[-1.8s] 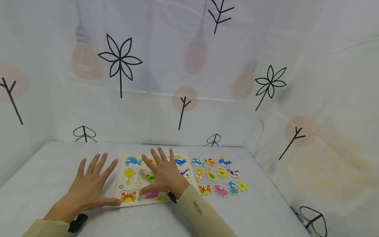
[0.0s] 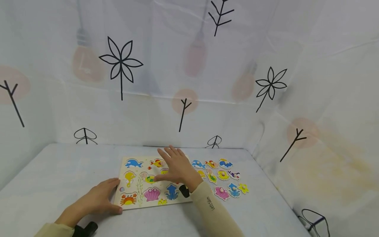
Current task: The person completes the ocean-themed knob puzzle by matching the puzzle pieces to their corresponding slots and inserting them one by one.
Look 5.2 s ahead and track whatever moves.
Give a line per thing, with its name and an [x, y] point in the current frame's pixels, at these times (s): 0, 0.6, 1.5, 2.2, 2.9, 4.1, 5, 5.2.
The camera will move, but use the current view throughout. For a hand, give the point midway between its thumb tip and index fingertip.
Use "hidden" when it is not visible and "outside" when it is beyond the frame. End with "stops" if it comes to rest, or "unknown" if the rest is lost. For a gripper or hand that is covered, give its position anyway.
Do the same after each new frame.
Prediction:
light blue dolphin puzzle piece: [198, 165] [198, 165] [198, 165] [198, 165] [197, 164] [195, 164] [182, 160] [176, 159]
right hand: [160, 165] [177, 163] [198, 161] [200, 165] [201, 166] [202, 164] [187, 161] [182, 161]

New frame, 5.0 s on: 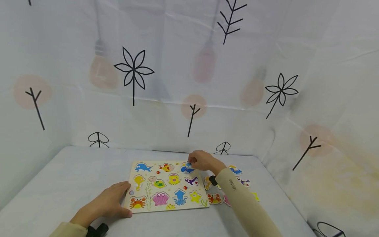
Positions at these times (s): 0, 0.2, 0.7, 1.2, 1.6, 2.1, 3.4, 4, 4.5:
light blue dolphin puzzle piece: [190, 165] [185, 164] [173, 164] [158, 165] [149, 166] [141, 167] [139, 167] [143, 167] [143, 167]
right hand: [195, 166] [190, 165] [178, 166] [164, 166] [155, 167] [148, 167] [145, 168] [148, 166] [165, 168]

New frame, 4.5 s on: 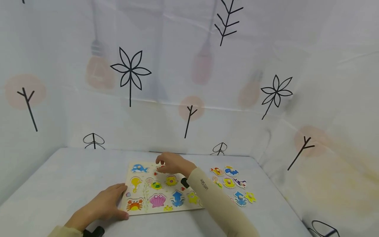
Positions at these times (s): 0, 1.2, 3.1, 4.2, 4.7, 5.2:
yellow and red fish puzzle piece: [217, 171] hidden [216, 170] [199, 166] [188, 165] [178, 166]
right hand: [162, 169] [207, 170] [221, 172] [204, 167] [193, 166] [183, 167]

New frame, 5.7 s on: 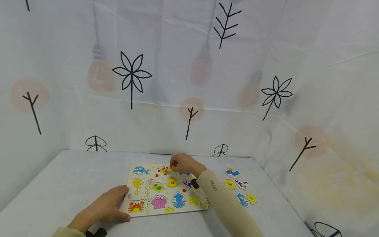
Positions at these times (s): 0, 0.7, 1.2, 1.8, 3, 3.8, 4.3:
yellow and red fish puzzle piece: [171, 168] [164, 170] stops
right hand: [176, 169] [170, 170] [168, 171] [168, 172] [199, 170] [228, 173] [236, 174]

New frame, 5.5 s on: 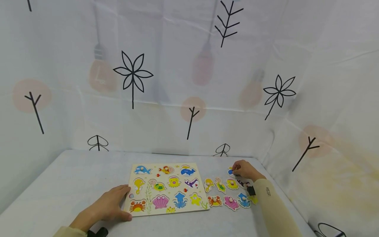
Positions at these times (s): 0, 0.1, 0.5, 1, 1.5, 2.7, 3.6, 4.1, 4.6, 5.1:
dark blue whale puzzle piece: [233, 171] [233, 171] [227, 170] [216, 168] [204, 168] [186, 171] stops
right hand: [239, 173] [239, 173] [232, 170] [221, 169] [208, 167] [191, 171] [191, 171] [195, 169] [206, 174] [211, 184]

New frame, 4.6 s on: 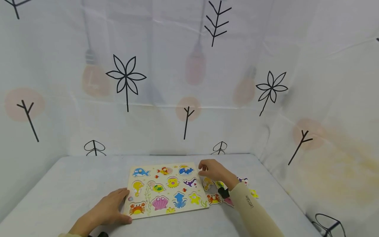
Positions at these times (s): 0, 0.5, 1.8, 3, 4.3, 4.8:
yellow seahorse puzzle piece: [207, 183] [207, 183] [207, 184] [186, 182] [149, 185] [138, 188]
right hand: [204, 173] [208, 183] [209, 185] [190, 181] [151, 185] [140, 188]

